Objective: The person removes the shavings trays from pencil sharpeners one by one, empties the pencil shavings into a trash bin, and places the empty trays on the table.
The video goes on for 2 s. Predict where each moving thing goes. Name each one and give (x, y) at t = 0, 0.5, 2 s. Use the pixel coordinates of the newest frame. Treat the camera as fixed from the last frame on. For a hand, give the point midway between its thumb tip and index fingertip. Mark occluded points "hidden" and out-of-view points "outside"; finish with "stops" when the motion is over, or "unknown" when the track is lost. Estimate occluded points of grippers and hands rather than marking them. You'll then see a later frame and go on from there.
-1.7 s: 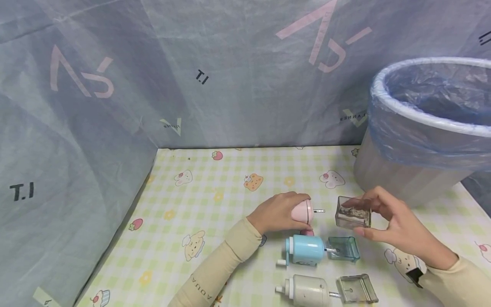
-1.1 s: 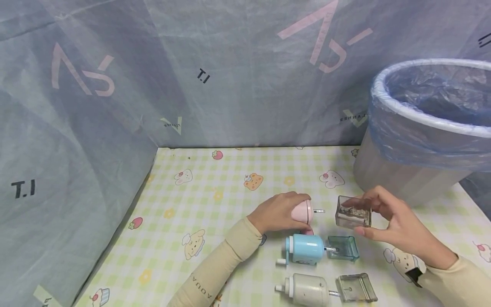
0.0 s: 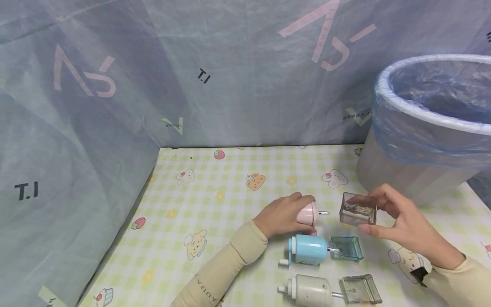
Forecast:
clear pinkish-brown shavings tray: (358, 210) (358, 207) (396, 175)
right hand: (364, 216) (365, 208) (407, 174)

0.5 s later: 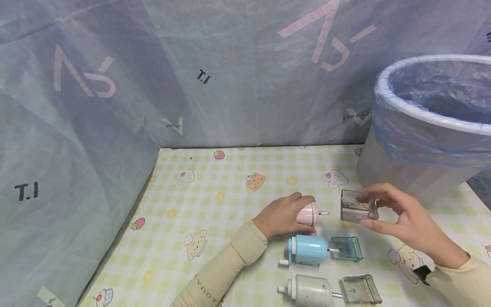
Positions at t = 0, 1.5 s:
clear pinkish-brown shavings tray: (358, 207) (396, 175)
right hand: (365, 209) (407, 174)

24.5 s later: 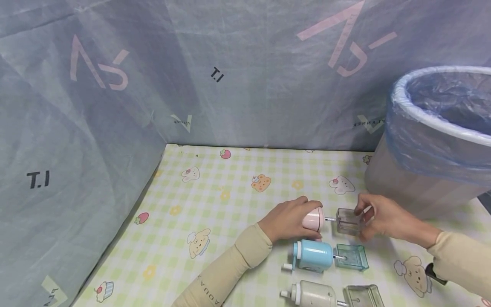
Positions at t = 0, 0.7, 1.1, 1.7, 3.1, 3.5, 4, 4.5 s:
right hand: (362, 230) (359, 231) (358, 233) (358, 233) (352, 234) stops

